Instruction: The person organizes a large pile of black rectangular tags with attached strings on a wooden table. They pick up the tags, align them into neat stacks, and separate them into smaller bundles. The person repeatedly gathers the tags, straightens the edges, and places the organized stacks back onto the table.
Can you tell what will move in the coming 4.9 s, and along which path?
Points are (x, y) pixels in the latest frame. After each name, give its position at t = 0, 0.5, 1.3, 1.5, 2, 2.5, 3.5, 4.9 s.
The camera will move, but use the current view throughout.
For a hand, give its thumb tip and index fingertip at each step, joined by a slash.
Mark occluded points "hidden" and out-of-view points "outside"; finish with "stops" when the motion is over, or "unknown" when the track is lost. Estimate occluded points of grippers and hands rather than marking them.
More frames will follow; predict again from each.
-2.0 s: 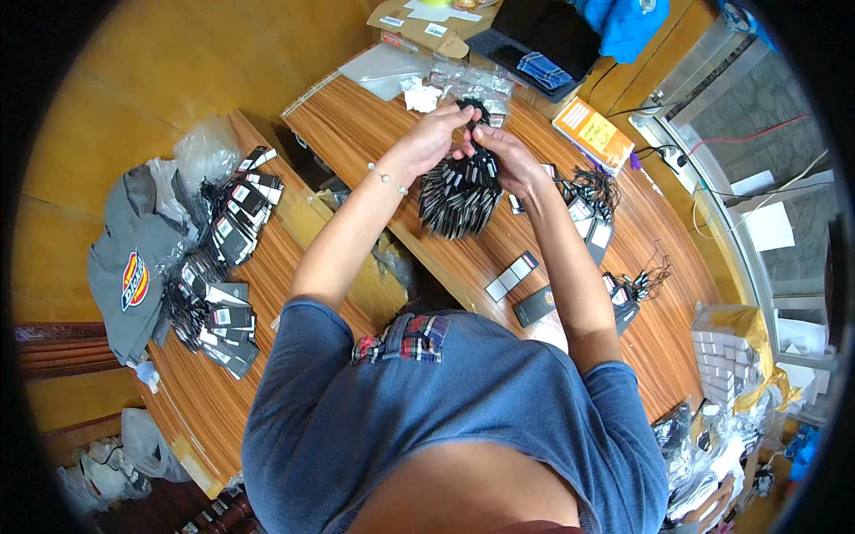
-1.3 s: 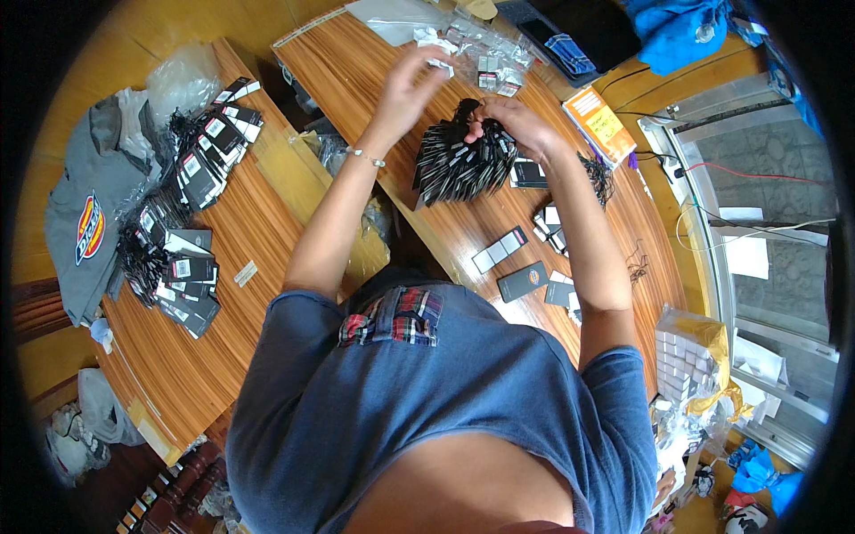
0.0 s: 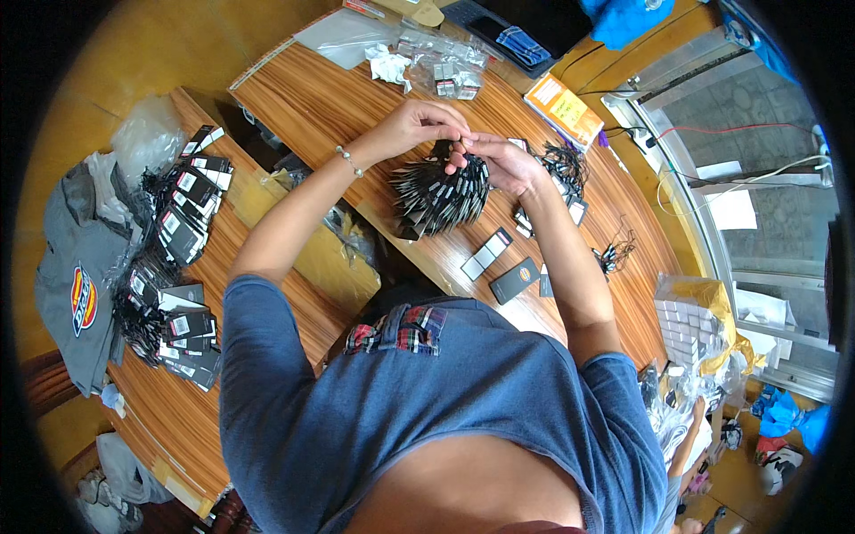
large bundle of black tags with strings: (441, 190) (449, 199) (457, 198) (453, 192) (447, 208) (449, 211) (452, 212) (446, 203)
left hand: (457, 135)/(463, 137) (463, 151)/(463, 145) (463, 171)/(441, 172) (459, 174)/(440, 177) (466, 184)/(445, 184) (465, 183)/(441, 184) (466, 194)/(447, 190) (437, 152)/(445, 135)
right hand: (467, 140)/(457, 150) (469, 156)/(463, 167) (481, 151)/(470, 154) (488, 149)/(479, 147) (464, 164)/(455, 167) (475, 160)/(467, 160) (470, 165)/(470, 163) (456, 179)/(452, 166)

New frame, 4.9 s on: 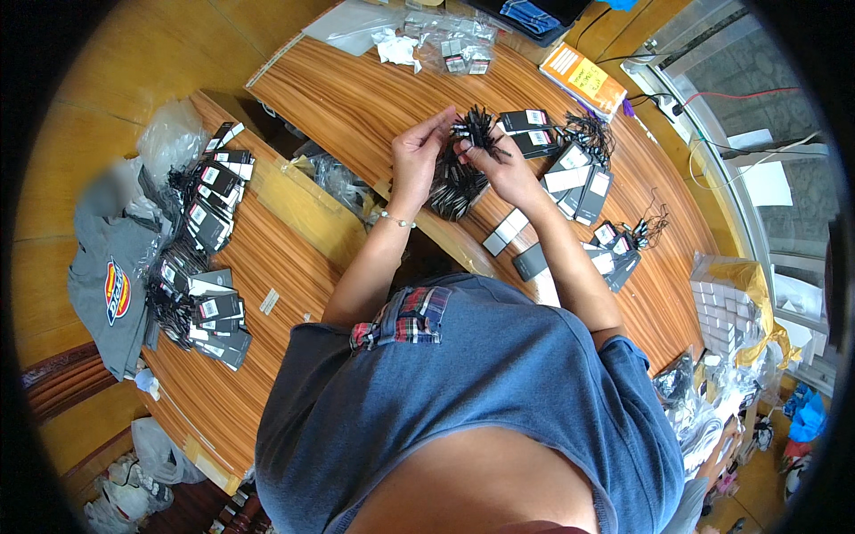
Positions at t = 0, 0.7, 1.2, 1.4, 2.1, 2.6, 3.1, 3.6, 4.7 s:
large bundle of black tags with strings: (456, 175) (465, 167) (476, 168) (474, 171) (467, 168) (468, 166) (471, 165) (464, 173) (472, 170)
left hand: (443, 125)/(450, 108) (483, 134)/(482, 133) (490, 142)/(494, 128) (491, 146)/(495, 127) (485, 123)/(488, 115) (470, 134)/(480, 111) (470, 127)/(477, 108) (461, 130)/(470, 112) (476, 124)/(478, 120)
right hand: (461, 149)/(457, 137) (503, 98)/(492, 84) (501, 118)/(496, 111) (497, 137)/(493, 131) (513, 159)/(524, 148) (506, 150)/(530, 147) (504, 142)/(516, 149) (486, 173)/(477, 164) (500, 140)/(495, 144)

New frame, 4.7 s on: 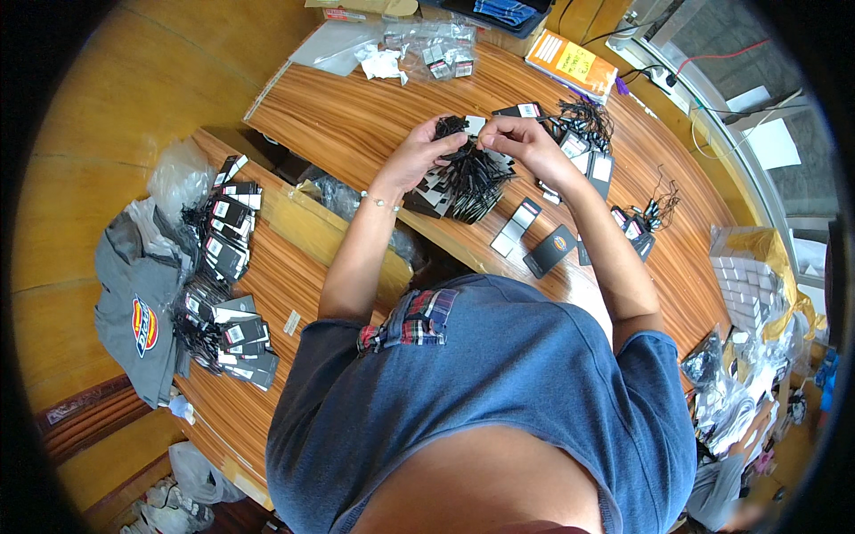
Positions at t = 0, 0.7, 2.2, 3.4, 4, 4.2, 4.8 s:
left hand: (462, 129)/(465, 124) (474, 144)/(476, 142) (464, 100)/(454, 80) (451, 139)/(459, 133) (440, 151)/(440, 141) (441, 153)/(441, 143) (443, 137)/(448, 127)
right hand: (487, 141)/(483, 146) (489, 137)/(486, 144) (467, 138)/(469, 112) (459, 145)/(463, 136) (472, 136)/(475, 134) (480, 133)/(478, 130) (493, 161)/(485, 150)

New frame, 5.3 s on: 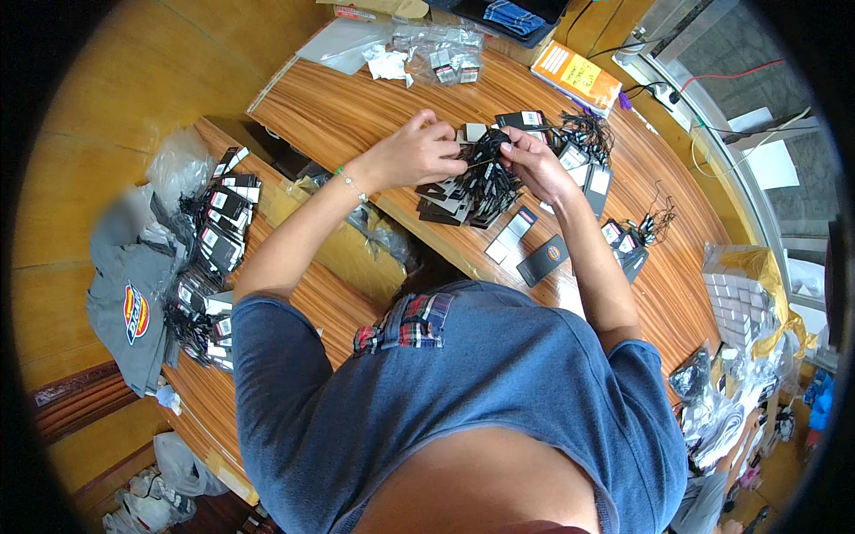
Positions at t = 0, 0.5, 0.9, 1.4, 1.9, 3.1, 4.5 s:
left hand: (450, 173)/(453, 167) (456, 168)/(461, 158) (446, 157)/(453, 150) (450, 159)/(453, 151) (454, 161)/(458, 152) (465, 151)/(474, 149) (477, 143)/(480, 144)

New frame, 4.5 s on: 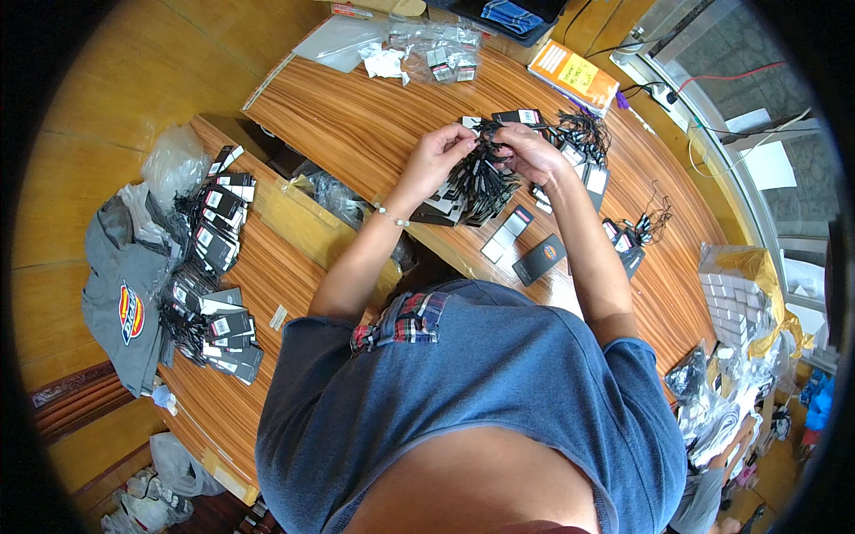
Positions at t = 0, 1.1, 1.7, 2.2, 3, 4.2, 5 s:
large bundle of black tags with strings: (470, 178) (470, 168) (454, 161) (438, 143) (453, 146) (227, 238) (232, 254)
left hand: (473, 142)/(476, 144) (463, 142)/(460, 132) (455, 121)/(462, 125) (450, 78)/(457, 86) (461, 63)/(468, 82) (142, 166)/(160, 162) (153, 226)/(142, 229)
right hand: (489, 135)/(491, 139) (492, 114)/(484, 108) (504, 85)/(500, 62) (442, 118)/(446, 112) (440, 108)/(443, 106) (586, 203)/(574, 194) (596, 231)/(589, 225)

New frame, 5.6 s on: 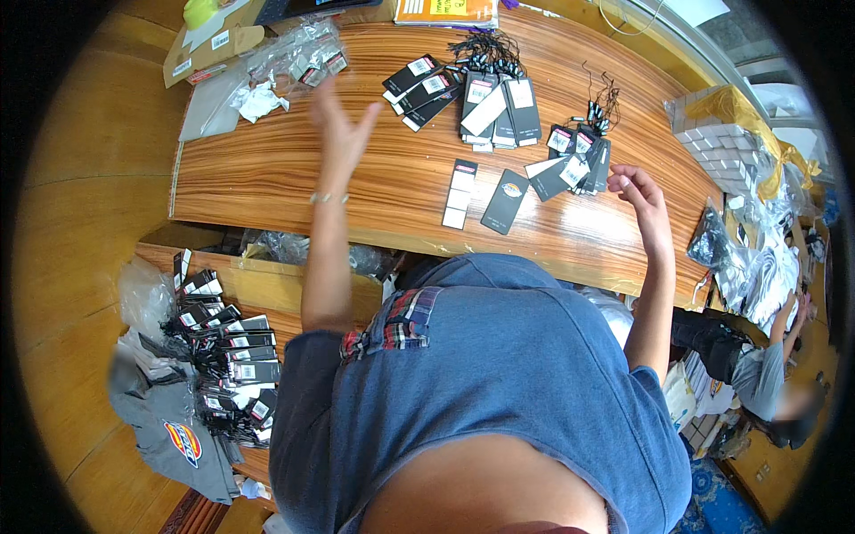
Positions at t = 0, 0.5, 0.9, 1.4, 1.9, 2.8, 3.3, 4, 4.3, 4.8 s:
small stack of black tags: (422, 91) (430, 82) (427, 84) (421, 83) (414, 110) (444, 162) (444, 173) (451, 189) (460, 175) (455, 149)
left hand: (376, 110)/(331, 80) (424, 109)/(412, 60) (416, 108)/(400, 76) (419, 109)/(403, 80) (425, 117)/(423, 106) (438, 162)/(433, 125) (403, 125)/(411, 106) (397, 124)/(407, 112) (385, 117)/(380, 97) (383, 116)/(401, 87)
right hand: (623, 177)/(613, 170) (601, 185)/(592, 181) (536, 119)/(546, 103) (515, 104)/(517, 88) (435, 112)/(430, 117) (447, 141)/(429, 137) (446, 162)/(428, 143) (438, 165)/(430, 150) (446, 148)/(434, 140) (434, 120)/(418, 114)

